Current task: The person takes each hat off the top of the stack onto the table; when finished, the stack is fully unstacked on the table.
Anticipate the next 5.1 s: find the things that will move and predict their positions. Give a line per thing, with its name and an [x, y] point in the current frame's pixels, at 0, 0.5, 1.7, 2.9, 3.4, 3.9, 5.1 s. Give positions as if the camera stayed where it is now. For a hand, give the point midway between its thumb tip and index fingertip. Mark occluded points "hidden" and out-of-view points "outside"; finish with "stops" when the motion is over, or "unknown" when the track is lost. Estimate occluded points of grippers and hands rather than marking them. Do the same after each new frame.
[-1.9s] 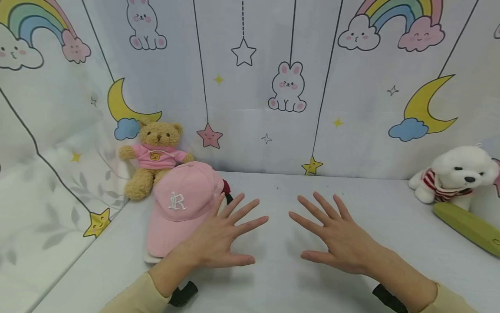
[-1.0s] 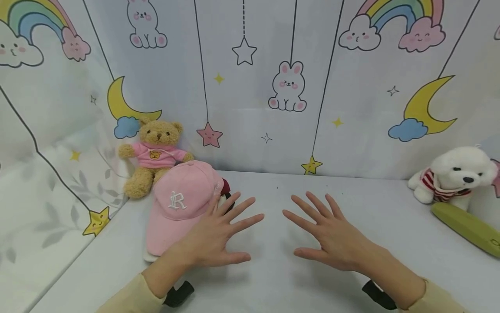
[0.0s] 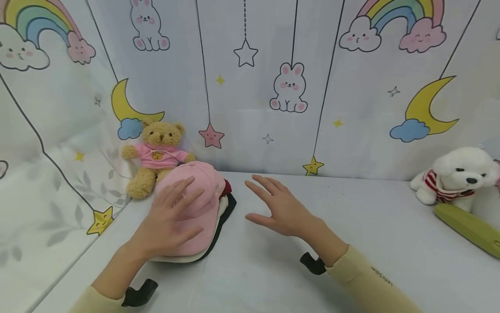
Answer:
pink baseball cap: [190, 207] [190, 207] [190, 207] [185, 206] [185, 203] [186, 196] [221, 169]
left hand: [204, 209] [170, 202] [157, 209] [158, 216] [157, 211] [158, 204] [197, 175]
right hand: [247, 200] [227, 187] [207, 178] [207, 180] [206, 175] [207, 167] [248, 142]

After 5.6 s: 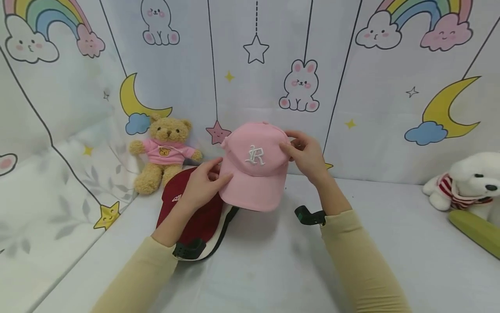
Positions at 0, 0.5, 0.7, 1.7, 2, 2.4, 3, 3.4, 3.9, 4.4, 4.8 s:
pink baseball cap: [255, 165] [274, 176] [277, 181] [273, 199] [274, 199] [273, 199] [272, 199] [271, 199] [271, 198] [268, 194] [268, 190]
left hand: [228, 168] [252, 179] [257, 187] [258, 207] [258, 205] [257, 200] [253, 201] [242, 207] [224, 215] [209, 216] [202, 216]
right hand: [282, 139] [300, 152] [302, 158] [296, 178] [297, 178] [297, 172] [283, 185] [274, 192] [272, 191] [270, 187] [271, 184]

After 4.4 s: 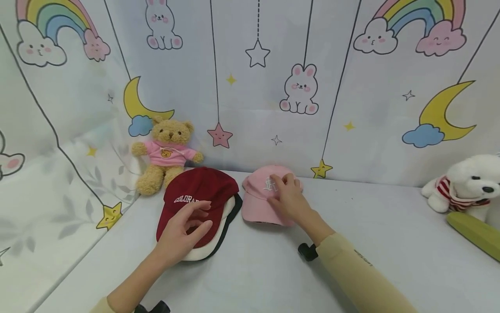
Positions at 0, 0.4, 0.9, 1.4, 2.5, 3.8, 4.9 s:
dark red Colorado cap: [194, 206] [194, 206] [194, 206] [194, 206] [192, 206] [194, 206] [205, 188]
left hand: [212, 215] [204, 216] [190, 213] [182, 213] [166, 215] [166, 215] [175, 198]
right hand: [271, 188] [271, 185] [271, 183] [250, 177] [214, 177] [216, 180] [226, 160]

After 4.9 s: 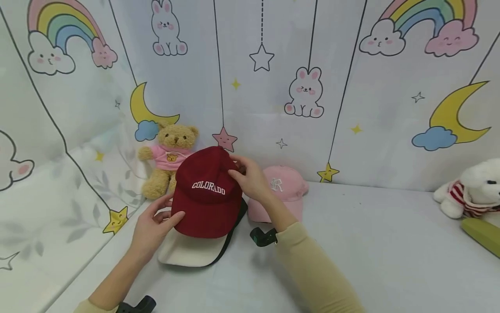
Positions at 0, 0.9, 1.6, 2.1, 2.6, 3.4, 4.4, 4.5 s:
dark red Colorado cap: [208, 193] [258, 176] [309, 178] [334, 187] [343, 201] [341, 217] stops
left hand: [180, 202] [232, 185] [285, 188] [310, 197] [321, 213] [325, 230] [307, 216] [303, 216]
right hand: [230, 164] [281, 147] [334, 150] [358, 160] [362, 176] [355, 196] [344, 204] [342, 207]

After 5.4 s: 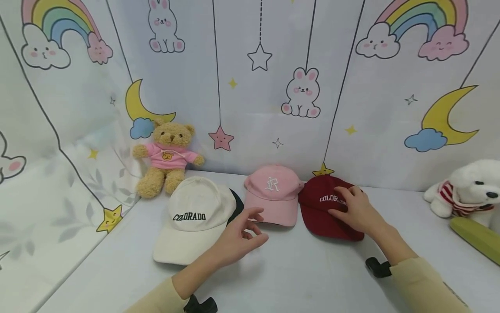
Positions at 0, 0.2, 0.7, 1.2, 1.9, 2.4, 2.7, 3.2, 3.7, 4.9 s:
left hand: [267, 224] [263, 224] [247, 221] [222, 216] [183, 208] [165, 209] [165, 213] [168, 221] [169, 223] [169, 216]
right hand: [335, 201] [335, 199] [329, 193] [294, 183] [240, 179] [216, 182] [212, 187] [214, 191] [214, 193] [217, 183]

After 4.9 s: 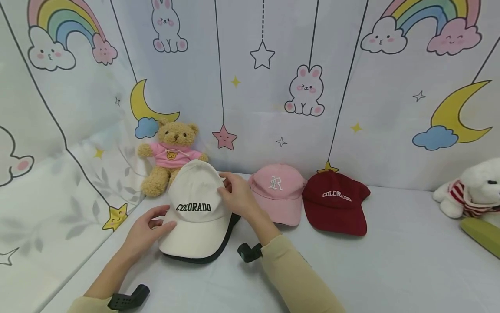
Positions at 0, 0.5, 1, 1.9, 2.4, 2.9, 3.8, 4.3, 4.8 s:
white Colorado cap: [196, 210] [207, 201] [229, 191] [293, 183] [338, 188] [387, 197] hidden hidden [420, 228]
left hand: [172, 215] [182, 208] [204, 198] [267, 187] [311, 190] [356, 202] unknown
right hand: [219, 182] [230, 171] [254, 164] [321, 154] [374, 161] [424, 169] unknown

